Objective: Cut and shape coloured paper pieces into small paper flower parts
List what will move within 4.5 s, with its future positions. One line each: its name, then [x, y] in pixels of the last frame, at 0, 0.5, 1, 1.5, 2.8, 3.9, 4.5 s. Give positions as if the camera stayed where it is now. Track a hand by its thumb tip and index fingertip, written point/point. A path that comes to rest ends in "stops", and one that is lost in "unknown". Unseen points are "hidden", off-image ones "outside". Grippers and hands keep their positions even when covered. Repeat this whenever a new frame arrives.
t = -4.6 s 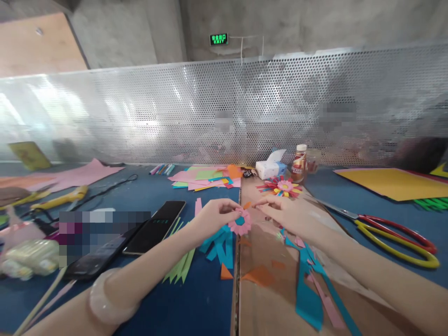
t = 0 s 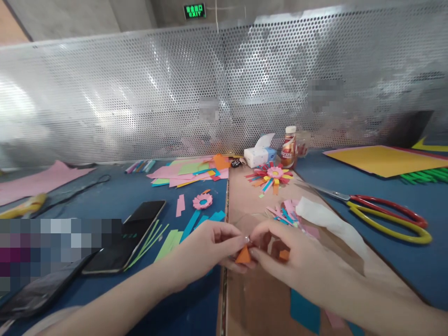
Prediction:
small orange paper triangle: [244, 256] [246, 249] [245, 231] [249, 240] [249, 237] [244, 234] [243, 230]
left hand: [250, 238]/[259, 252] [250, 244]/[257, 232] [243, 226]/[240, 214] [246, 232]/[243, 222] [247, 232]/[241, 227] [243, 230]/[238, 222] [242, 227]/[240, 215]
right hand: [257, 250]/[255, 249] [266, 242]/[258, 242] [261, 238]/[254, 239] [259, 237]/[256, 247] [256, 244]/[251, 249] [265, 250]/[243, 234] [265, 247]/[245, 233]

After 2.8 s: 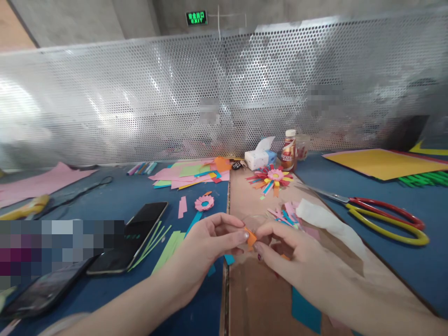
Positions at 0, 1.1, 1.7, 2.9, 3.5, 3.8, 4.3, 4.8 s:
small orange paper triangle: [251, 238] [246, 235] [245, 231] [247, 229] [249, 231] [248, 228] [248, 231] [254, 243]
left hand: [249, 232]/[244, 228] [245, 231]/[240, 223] [244, 228]/[242, 216] [244, 226]/[240, 218] [242, 229]/[240, 221] [242, 231]/[243, 224] [245, 235]/[249, 231] [254, 231]/[255, 259]
right hand: [257, 244]/[253, 249] [267, 250]/[246, 234] [266, 248]/[247, 233] [264, 232]/[255, 233] [253, 241]/[251, 247] [254, 233]/[251, 242] [258, 234]/[253, 243] [257, 240]/[254, 248]

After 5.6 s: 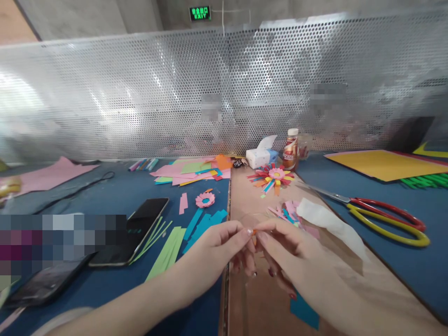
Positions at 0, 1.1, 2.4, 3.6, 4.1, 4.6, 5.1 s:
left hand: [253, 226]/[256, 252] [255, 232]/[257, 255] [256, 236]/[255, 253] [256, 238]/[256, 252] [251, 231]/[258, 254] [253, 230]/[257, 253] [253, 235]/[255, 250]
right hand: [257, 232]/[253, 238] [259, 235]/[263, 246] [254, 229]/[255, 241] [254, 228]/[255, 240] [255, 228]/[256, 241] [257, 230]/[256, 241] [255, 228]/[253, 239]

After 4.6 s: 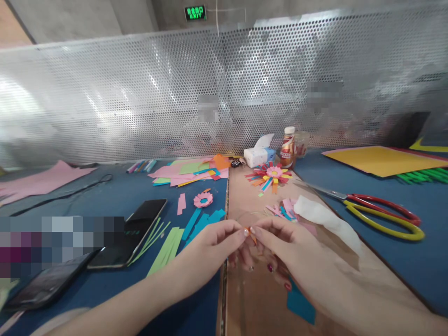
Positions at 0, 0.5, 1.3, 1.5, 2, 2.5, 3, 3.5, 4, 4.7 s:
small orange paper triangle: [250, 234] [247, 231] [248, 230] [249, 231] [250, 230] [251, 230] [248, 234] [250, 240] [248, 245] [248, 243]
left hand: [249, 228]/[253, 251] [249, 233]/[251, 248] [247, 230]/[246, 237] [249, 231]/[248, 239] [246, 227]/[246, 238] [246, 228]/[246, 240] [248, 229]/[246, 244] [251, 241]/[248, 246] [249, 242]/[243, 244] [250, 242]/[245, 244]
right hand: [253, 228]/[253, 239] [252, 226]/[250, 237] [248, 234]/[251, 245] [248, 236]/[251, 250] [249, 235]/[253, 247] [249, 234]/[251, 243] [250, 233]/[249, 232] [253, 237]/[257, 237] [251, 241]/[254, 246] [248, 242]/[254, 246]

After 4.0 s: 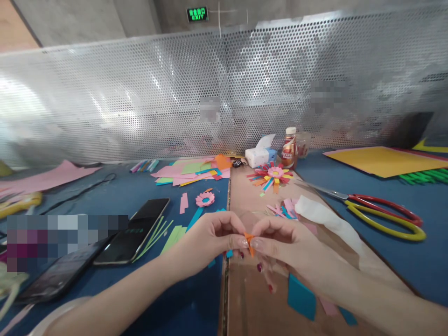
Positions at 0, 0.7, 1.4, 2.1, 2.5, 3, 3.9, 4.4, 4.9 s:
small orange paper triangle: [250, 243] [250, 241] [251, 241] [252, 238] [251, 239] [249, 229] [249, 229] [249, 232] [249, 238]
left hand: [251, 240]/[245, 242] [252, 240]/[247, 242] [251, 240]/[244, 240] [249, 234]/[253, 244] [248, 234]/[252, 243] [246, 227]/[246, 236] [246, 226]/[245, 237] [247, 227]/[246, 239] [250, 231]/[245, 240]
right hand: [252, 238]/[255, 244] [250, 240]/[255, 244] [250, 237]/[255, 242] [252, 233]/[257, 243] [250, 234]/[256, 242] [250, 233]/[247, 251] [249, 236]/[249, 251] [247, 241]/[251, 254] [245, 245]/[249, 256]

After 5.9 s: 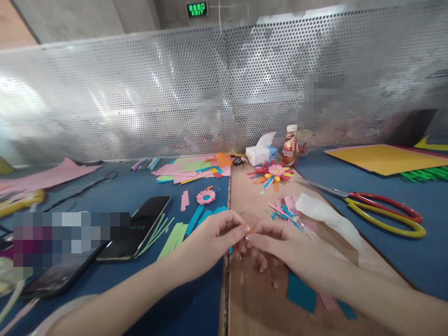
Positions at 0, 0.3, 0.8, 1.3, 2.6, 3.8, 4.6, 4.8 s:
small orange paper triangle: [249, 231] [248, 233] [249, 232] [248, 235] [249, 229] [252, 234] [256, 258] [256, 259]
left hand: [250, 226]/[247, 237] [250, 226]/[247, 238] [250, 225]/[248, 237] [250, 226]/[249, 238] [248, 221]/[248, 238] [250, 233]/[248, 246] [255, 253]/[248, 263] [258, 254]/[249, 263]
right hand: [246, 236]/[245, 251] [246, 234]/[245, 249] [248, 239]/[247, 252] [248, 235]/[248, 250] [248, 236]/[251, 249] [251, 240]/[254, 252] [263, 259]/[272, 271] [262, 256]/[270, 270]

